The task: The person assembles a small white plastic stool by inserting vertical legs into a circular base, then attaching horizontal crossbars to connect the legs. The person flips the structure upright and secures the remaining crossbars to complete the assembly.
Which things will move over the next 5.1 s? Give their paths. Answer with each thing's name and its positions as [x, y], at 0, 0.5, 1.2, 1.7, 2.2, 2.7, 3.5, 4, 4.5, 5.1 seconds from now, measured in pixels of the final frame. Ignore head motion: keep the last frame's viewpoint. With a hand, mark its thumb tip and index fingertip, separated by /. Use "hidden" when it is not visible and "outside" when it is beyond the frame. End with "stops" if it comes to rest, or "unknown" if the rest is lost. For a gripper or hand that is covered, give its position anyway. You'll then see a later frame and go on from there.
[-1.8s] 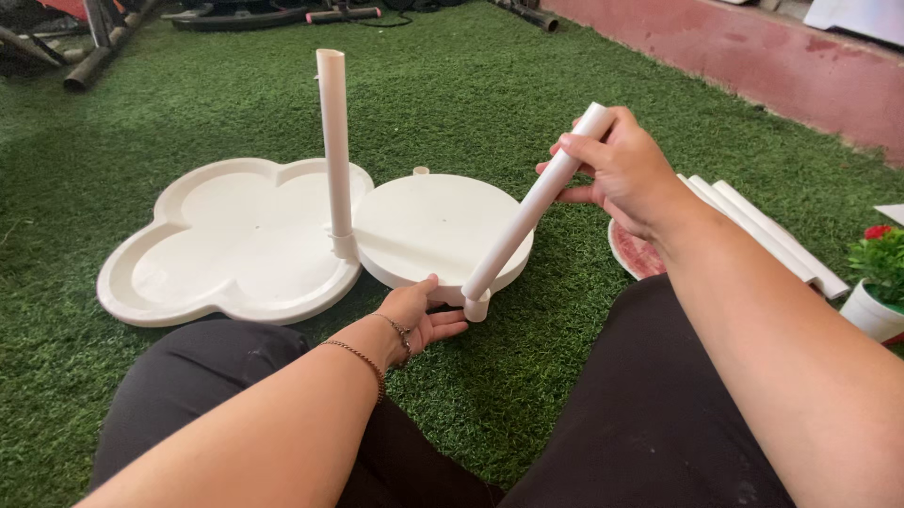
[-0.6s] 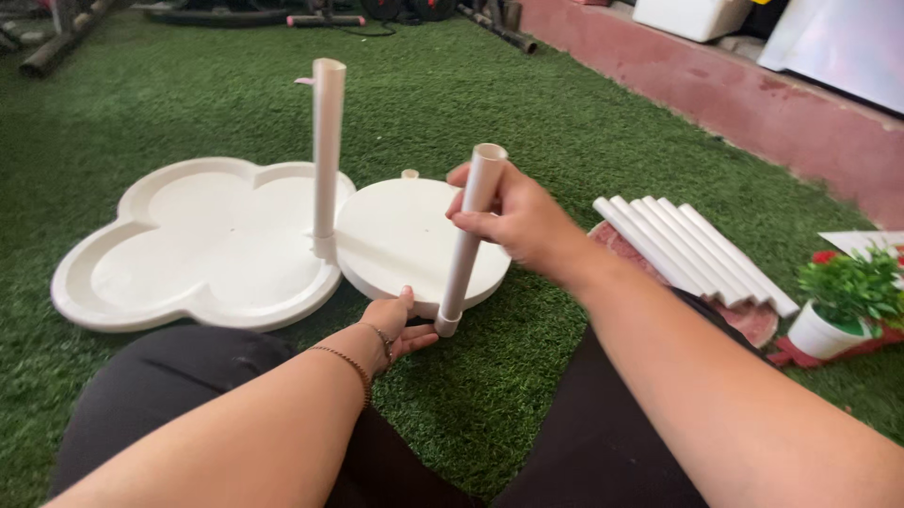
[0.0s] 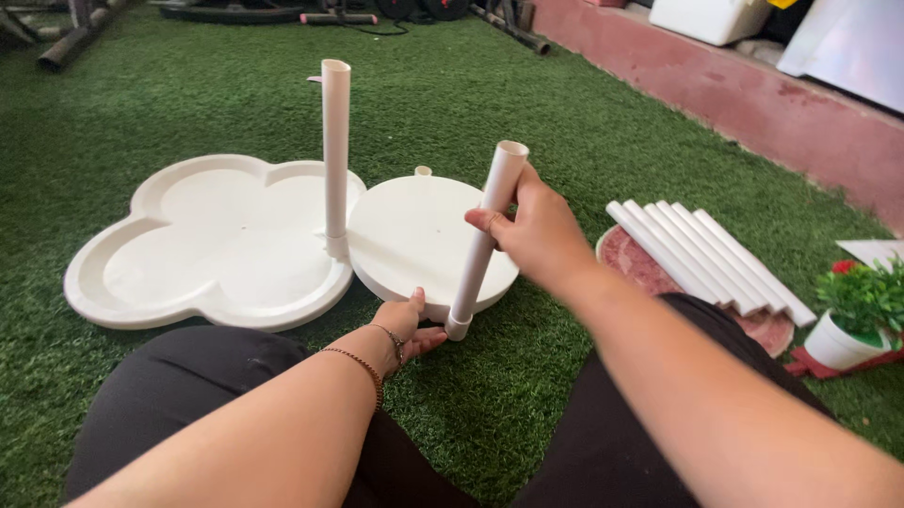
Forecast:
round white plastic base: [429, 237] [432, 236] [433, 240] [452, 245] [454, 250] [457, 252] [469, 252] [456, 254] [457, 256] [451, 235]
white plastic tube: [336, 148] [338, 144] [342, 143] [376, 136] [357, 152] [354, 149] [429, 122] [419, 126] [417, 124] [418, 109]
white plastic tube: [486, 233] [487, 226] [484, 224] [476, 222] [465, 229] [420, 218] [382, 177] [349, 201] [341, 199] [344, 161]
white plastic tube: [664, 254] [664, 254] [664, 254] [664, 254] [664, 254] [664, 254] [664, 254] [659, 251] [671, 242] [604, 186]
left hand: [419, 288]/[422, 306] [420, 285]/[420, 303] [417, 283]/[415, 297] [417, 278]/[412, 296] [417, 288]/[416, 310] [392, 286]/[404, 305] [401, 277]/[402, 289] [427, 305]/[424, 313] [426, 304]/[425, 312] [456, 277]/[443, 281]
right hand: [471, 219]/[496, 188] [470, 228]/[493, 200] [465, 257]/[479, 227] [453, 270]/[474, 246] [452, 304]/[458, 280] [564, 251]/[592, 257] [508, 292]/[510, 298] [635, 250]/[659, 247] [682, 268]/[697, 262] [631, 126]/[631, 124]

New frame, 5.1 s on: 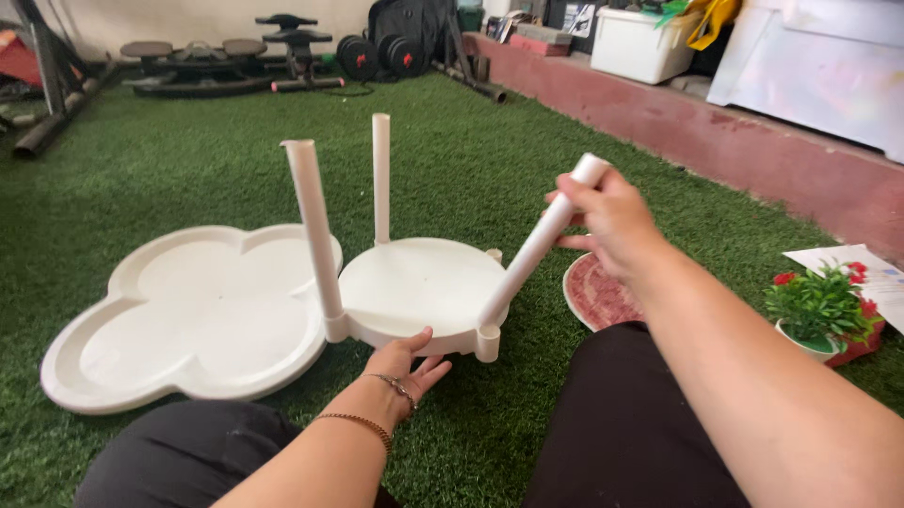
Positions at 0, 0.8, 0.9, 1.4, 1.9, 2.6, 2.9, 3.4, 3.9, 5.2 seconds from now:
round white plastic base: [422, 288] [415, 287] [414, 287] [415, 281] [417, 271] [424, 288] [425, 298] [420, 299] [417, 305] [417, 306]
white plastic tube: [316, 230] [297, 228] [300, 219] [308, 204] [289, 217] [306, 231] [309, 237] [302, 233] [304, 229] [316, 239]
white plastic tube: [541, 241] [502, 241] [504, 236] [518, 226] [549, 222] [565, 269] [564, 289] [562, 294] [560, 280] [486, 308]
left hand: [429, 328]/[419, 332] [415, 328]/[412, 334] [415, 322]/[413, 331] [419, 306]/[419, 313] [417, 292]/[422, 297] [424, 325]/[425, 333] [424, 339]/[422, 344] [418, 338]/[420, 350] [414, 343]/[415, 351] [416, 363]/[413, 371]
right hand: [567, 182]/[568, 179] [504, 201]/[522, 179] [499, 211]/[512, 194] [507, 205]/[516, 196] [538, 201]/[547, 191] [547, 245]/[552, 238] [547, 263]/[547, 261] [570, 259]/[558, 269] [553, 250]/[564, 241] [490, 303]/[487, 288]

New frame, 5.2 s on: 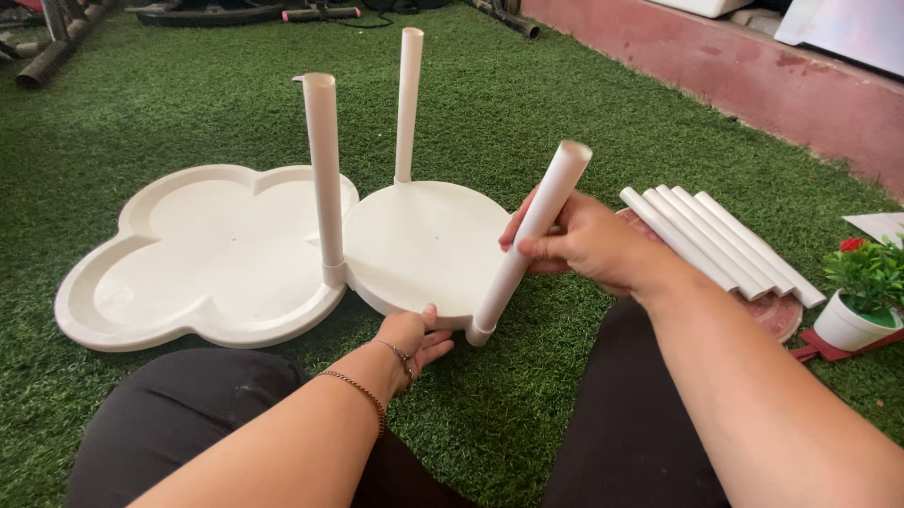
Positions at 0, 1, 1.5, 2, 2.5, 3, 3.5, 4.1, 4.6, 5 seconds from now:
round white plastic base: [434, 247] [435, 241] [431, 239] [434, 238] [468, 247] [471, 248] [468, 261] stops
white plastic tube: [407, 104] [422, 93] [419, 92] [424, 92] [496, 108] [494, 115] stops
white plastic tube: [326, 169] [334, 169] [333, 167] [335, 165] [367, 152] [361, 147] stops
white plastic tube: [528, 237] [519, 250] [507, 247] [506, 250] [471, 258] [469, 250] [424, 265] [426, 259] stops
white plastic tube: [678, 240] [678, 240] [678, 240] [678, 240] [678, 240] [678, 240] [681, 245] [698, 197] [649, 194] [612, 197]
left hand: [432, 306]/[428, 314] [433, 305]/[430, 309] [429, 302]/[426, 305] [428, 303]/[428, 307] [421, 301]/[422, 304] [415, 297]/[411, 300] [400, 303]/[390, 298] [403, 304]/[400, 307] [416, 303]/[399, 304] [415, 300]/[397, 306]
right hand: [518, 243]/[516, 226] [494, 273]/[507, 253] [483, 279]/[496, 255] [481, 292]/[487, 266] [451, 296]/[471, 270] [443, 296]/[464, 267] [696, 264]/[727, 263] [751, 182]/[751, 175] [686, 148]/[686, 142] [611, 178]/[638, 134]

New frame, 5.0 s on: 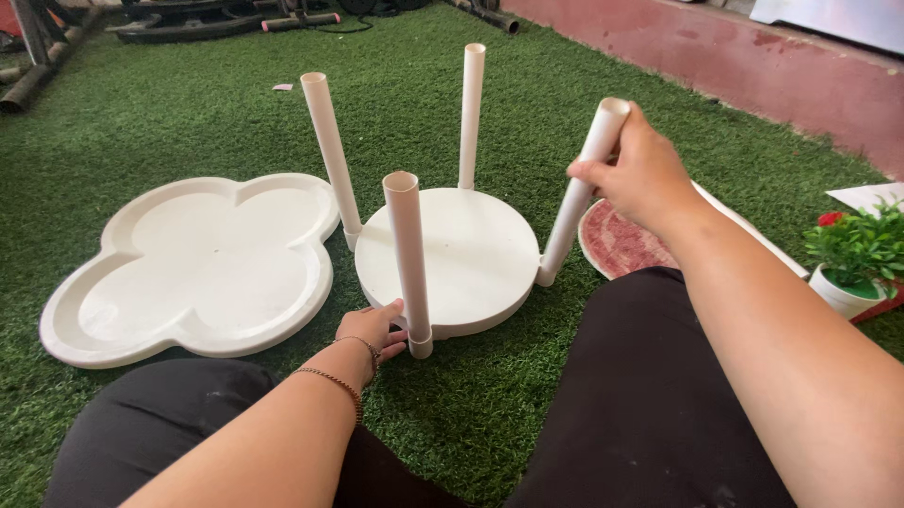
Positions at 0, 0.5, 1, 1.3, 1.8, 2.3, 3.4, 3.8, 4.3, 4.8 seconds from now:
white plastic tube: [333, 152] [333, 154] [334, 155] [332, 153] [351, 155] [356, 158] [339, 158] stops
white plastic tube: [410, 257] [410, 262] [416, 265] [426, 269] [453, 273] [466, 263] [413, 275] [413, 274] [415, 271] [420, 266]
white plastic tube: [582, 188] [596, 185] [588, 185] [560, 178] [546, 172] [548, 164] [565, 171] [567, 177] [569, 181] [563, 184]
left hand: [399, 303]/[382, 310] [397, 307]/[386, 315] [398, 306]/[383, 313] [400, 305]/[383, 311] [410, 302]/[400, 309] [422, 301]/[410, 310] [397, 303]/[385, 317] [399, 302]/[387, 314] stops
right hand: [582, 169]/[606, 123] [600, 165]/[635, 122] [592, 171]/[616, 142] [554, 167]/[597, 127] [549, 168]/[564, 148] [547, 164]/[557, 150] [543, 198]/[568, 189] [548, 220]/[552, 207] [545, 225]/[560, 208] [545, 233]/[562, 222]

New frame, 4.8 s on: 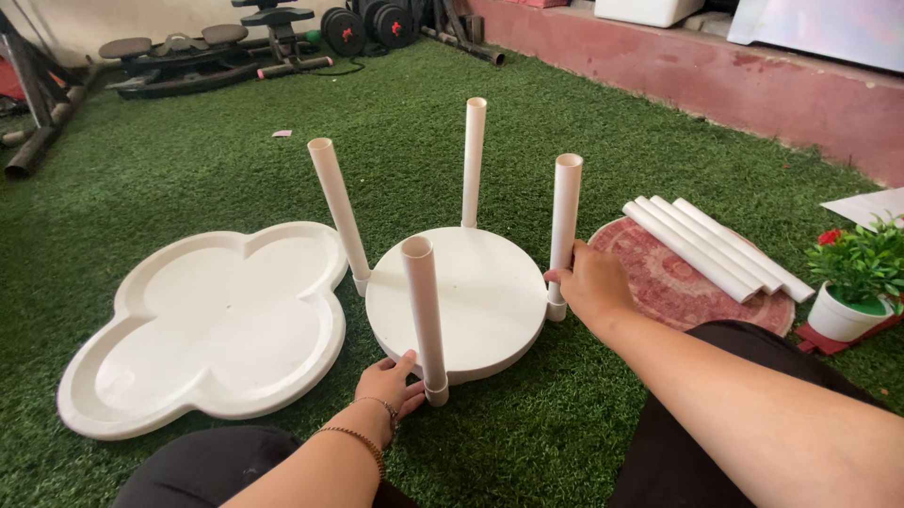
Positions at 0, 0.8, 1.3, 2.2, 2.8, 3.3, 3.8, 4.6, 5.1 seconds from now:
round white plastic base: [456, 298] [458, 303] [450, 302] [496, 206] [501, 262] [523, 246] [536, 240] [531, 222] [527, 222]
white cloud-shaped tray: [208, 325] [208, 325] [201, 329] [168, 188] [235, 227] [259, 216] [291, 214] [290, 213] [289, 204]
white plastic tube: [473, 162] [467, 169] [456, 164] [359, 143] [362, 194] [390, 193] [411, 185] [402, 187] [402, 185]
white plastic tube: [340, 209] [344, 217] [333, 217] [378, 302] [392, 351] [415, 342] [425, 326] [421, 318] [421, 315]
white plastic tube: [427, 313] [435, 313] [403, 326] [368, 327] [376, 394] [410, 371] [427, 356] [442, 336] [436, 335]
white plastic tube: [562, 230] [570, 230] [551, 218] [345, 45] [343, 117] [376, 112] [413, 113] [420, 110] [416, 106]
left hand: [410, 353]/[401, 359] [364, 349]/[346, 353] [306, 379]/[277, 328] outside [100, 55]/[110, 93] [174, 56]/[170, 85] [240, 50]/[220, 81] [248, 67]/[255, 82] [246, 61]/[249, 87]
right hand: [548, 273]/[563, 261] [549, 292]/[562, 273] [541, 294]/[548, 279] [462, 69]/[473, 53] [458, 139]/[471, 110] [481, 132]/[487, 99] [508, 137]/[512, 110] [503, 126]/[497, 106] [494, 125]/[492, 102]

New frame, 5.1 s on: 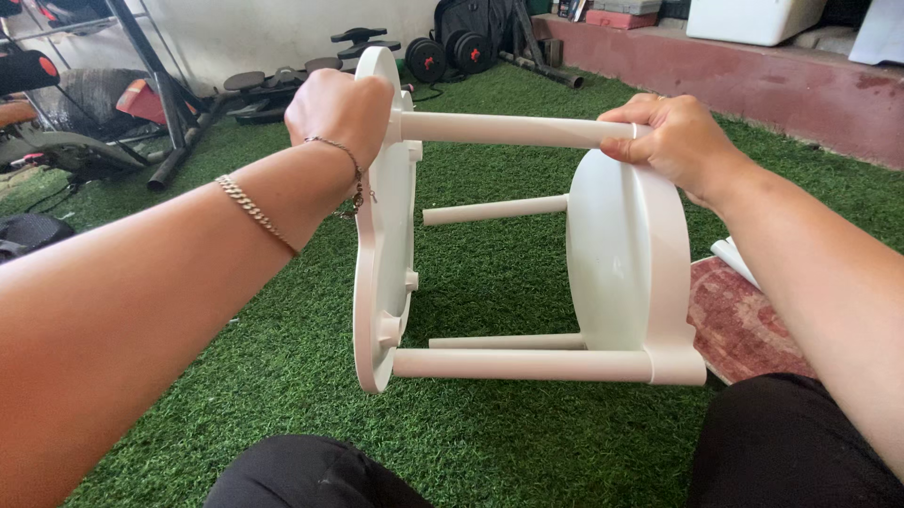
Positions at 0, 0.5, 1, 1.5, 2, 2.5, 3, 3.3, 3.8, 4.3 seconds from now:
round white plastic base: [629, 254] [621, 250] [620, 254] [625, 250] [626, 257] [613, 240] [608, 243] [615, 246] [620, 240] [623, 251]
white cloud-shaped tray: [384, 222] [386, 216] [387, 220] [400, 212] [402, 200] [382, 219] [387, 223] [394, 219] [395, 221] [396, 227]
white plastic tube: [496, 209] [490, 213] [488, 216] [493, 217] [498, 232] [490, 226] [493, 234] [499, 239] [469, 243] [468, 256]
white plastic tube: [506, 341] [497, 352] [492, 358] [499, 351] [505, 365] [484, 347] [504, 352] [506, 355] [506, 363] [494, 363]
white plastic tube: [521, 364] [519, 333] [521, 340] [527, 315] [524, 300] [504, 263] [516, 271] [521, 264] [512, 262] [516, 245]
white plastic tube: [517, 131] [517, 123] [516, 128] [525, 121] [529, 120] [511, 114] [508, 121] [516, 122] [518, 128] [520, 141]
left hand: [369, 91]/[366, 114] [393, 143]/[396, 136] [390, 163]/[388, 119] [416, 186]/[392, 132] [393, 264]/[391, 278] [359, 201]/[346, 230] [377, 216]/[365, 244] [383, 244]/[378, 248] [385, 241]/[375, 245] [383, 231]/[367, 237]
right hand: [599, 151]/[598, 127] [620, 92]/[616, 94] [628, 105]/[612, 123] [662, 89]/[654, 123] [627, 261]/[635, 244] [623, 222]/[626, 211] [617, 231]/[625, 221] [625, 216]/[652, 207] [496, 292]/[507, 257] [494, 271]/[511, 249]

